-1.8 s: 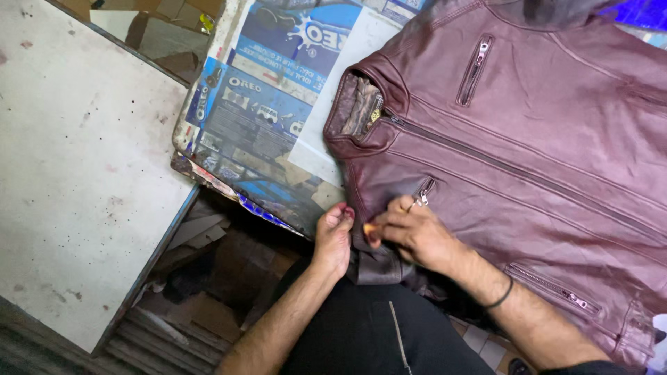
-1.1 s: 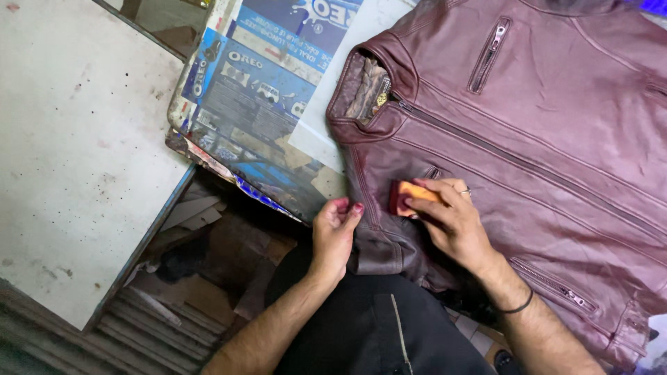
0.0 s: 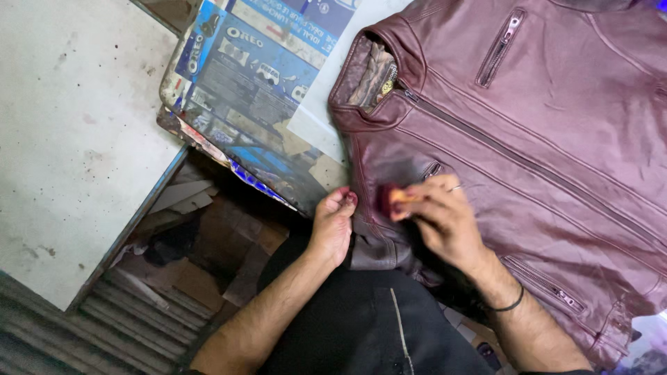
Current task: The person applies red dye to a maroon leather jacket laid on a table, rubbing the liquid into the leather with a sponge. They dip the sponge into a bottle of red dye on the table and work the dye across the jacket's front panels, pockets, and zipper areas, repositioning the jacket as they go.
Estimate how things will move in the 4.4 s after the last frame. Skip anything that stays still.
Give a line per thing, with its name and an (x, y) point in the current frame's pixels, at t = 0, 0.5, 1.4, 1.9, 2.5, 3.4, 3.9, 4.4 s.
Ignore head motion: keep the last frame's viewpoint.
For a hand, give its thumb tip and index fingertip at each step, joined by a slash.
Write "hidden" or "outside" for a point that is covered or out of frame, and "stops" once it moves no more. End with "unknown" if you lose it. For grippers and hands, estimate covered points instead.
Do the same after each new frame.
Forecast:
red-stained yellow sponge: (395, 201) (373, 177) (377, 175) (426, 181) (399, 151) (446, 152) (432, 149) (515, 263)
left hand: (355, 197)/(356, 190) (361, 202)/(363, 195) (369, 195)/(372, 191) (369, 191)/(369, 182) (381, 182)/(381, 182) (385, 183)/(382, 176) (376, 172)/(370, 165) (365, 171)/(349, 146)
right hand: (415, 214)/(402, 207) (385, 192)/(372, 181) (390, 188)/(375, 175) (429, 199)/(428, 185) (411, 170)/(395, 156) (448, 172)/(446, 155) (436, 169)/(432, 156) (526, 279)/(540, 263)

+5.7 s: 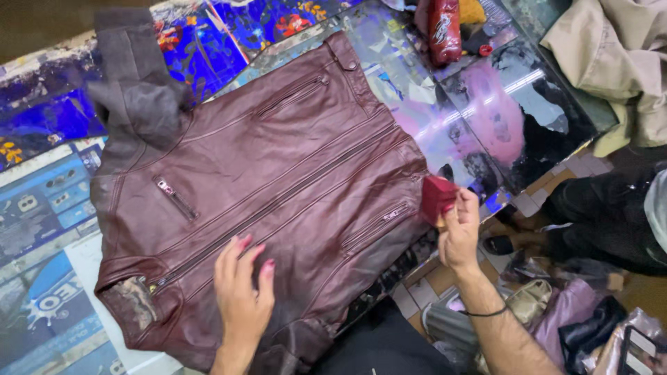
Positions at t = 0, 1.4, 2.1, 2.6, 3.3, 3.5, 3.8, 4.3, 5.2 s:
red-stained yellow sponge: (439, 201) (479, 172) (467, 174) (467, 175) (485, 171) (488, 170) (485, 173) (488, 169) (491, 169)
plastic bottle of red dye: (445, 23) outside (456, 64) (463, 70) (479, 70) (482, 76) (484, 68) (491, 61) (512, 54)
left hand: (267, 268)/(257, 251) (493, 9)/outside (445, 80)/(424, 56) (453, 81)/(427, 70) (466, 84)/(436, 62) (469, 86)/(442, 66) (468, 82)/(443, 63) (474, 80)/(453, 62) (492, 75)/(467, 58)
right hand: (446, 208)/(449, 192) (489, 174)/(483, 157) (475, 177)/(472, 163) (476, 181)/(474, 164) (496, 177)/(489, 161) (499, 175)/(492, 160) (495, 177)/(490, 161) (498, 169)/(489, 154) (502, 169)/(491, 152)

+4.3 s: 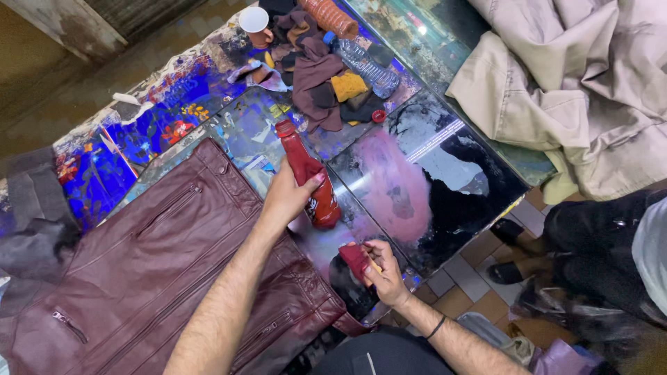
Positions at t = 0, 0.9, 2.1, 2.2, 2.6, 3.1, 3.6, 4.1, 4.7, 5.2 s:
red-stained yellow sponge: (357, 260) (354, 265) (353, 267) stops
plastic bottle of red dye: (308, 175) (313, 175) (315, 181) (313, 177) (320, 180) (322, 178) (326, 183) stops
left hand: (322, 178)/(302, 160) (328, 177)/(306, 161) (328, 186)/(304, 163) (326, 182)/(301, 162) (333, 184)/(309, 161) (335, 184)/(324, 157) (336, 187)/(334, 162) stops
right hand: (363, 263)/(365, 240) (359, 268)/(361, 242) (359, 270)/(361, 246) (360, 272)/(361, 246) (359, 274)/(361, 247) (357, 274)/(359, 246) (355, 275)/(358, 248) (359, 279)/(360, 254) stops

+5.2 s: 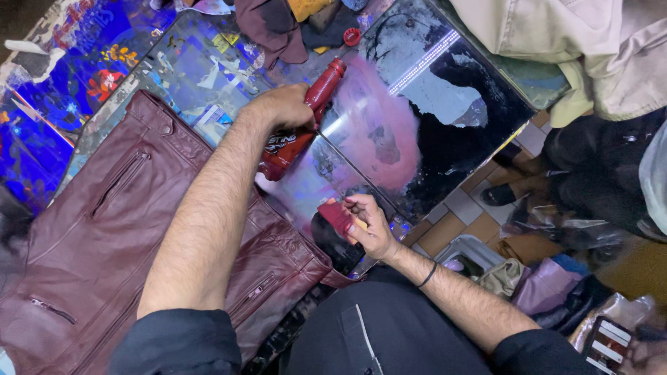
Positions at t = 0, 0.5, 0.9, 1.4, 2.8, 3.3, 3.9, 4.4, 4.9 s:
red-stained yellow sponge: (339, 218) (339, 217) (339, 215) (267, 111) (339, 214) (338, 217) stops
plastic bottle of red dye: (301, 122) (301, 122) (297, 116) (209, 82) (294, 134) (299, 122) stops
left hand: (314, 128)/(309, 101) (315, 128)/(310, 102) (313, 122)/(307, 96) (232, 98)/(222, 43) (310, 142)/(302, 107) (315, 130)/(312, 102) (314, 133)/(312, 104) (315, 133)/(313, 109) (315, 132)/(314, 110)
right hand: (347, 226)/(349, 198) (347, 225)/(348, 196) (344, 218)/(343, 201) (271, 129)/(273, 105) (349, 222)/(350, 199) (346, 225)/(346, 200) stops

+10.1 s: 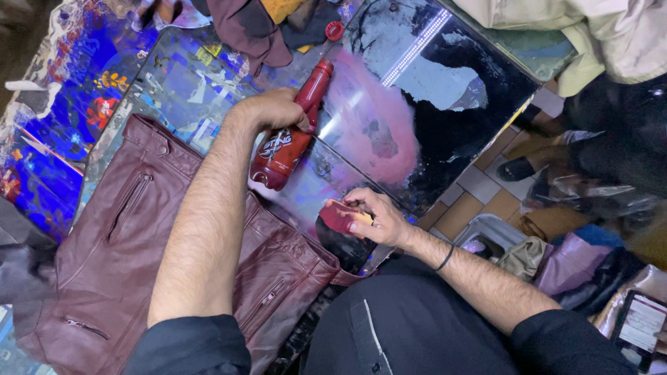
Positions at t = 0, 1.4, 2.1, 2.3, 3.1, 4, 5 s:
red-stained yellow sponge: (343, 217) (343, 216) (350, 67) (366, 88) (390, 119) (371, 81) (328, 172)
plastic bottle of red dye: (291, 126) (290, 127) (283, 132) (279, 126) (260, 19) (270, 1) (270, 1)
left hand: (311, 131)/(305, 112) (310, 134)/(305, 114) (302, 144)/(310, 111) (293, 137)/(298, 109) outside (189, 326)/(167, 332) outside
right hand: (351, 226)/(350, 201) (351, 225)/(350, 202) (349, 45)/(345, 51) (369, 63)/(362, 72) (391, 130)/(390, 101) (369, 100)/(361, 79) (335, 183)/(331, 162)

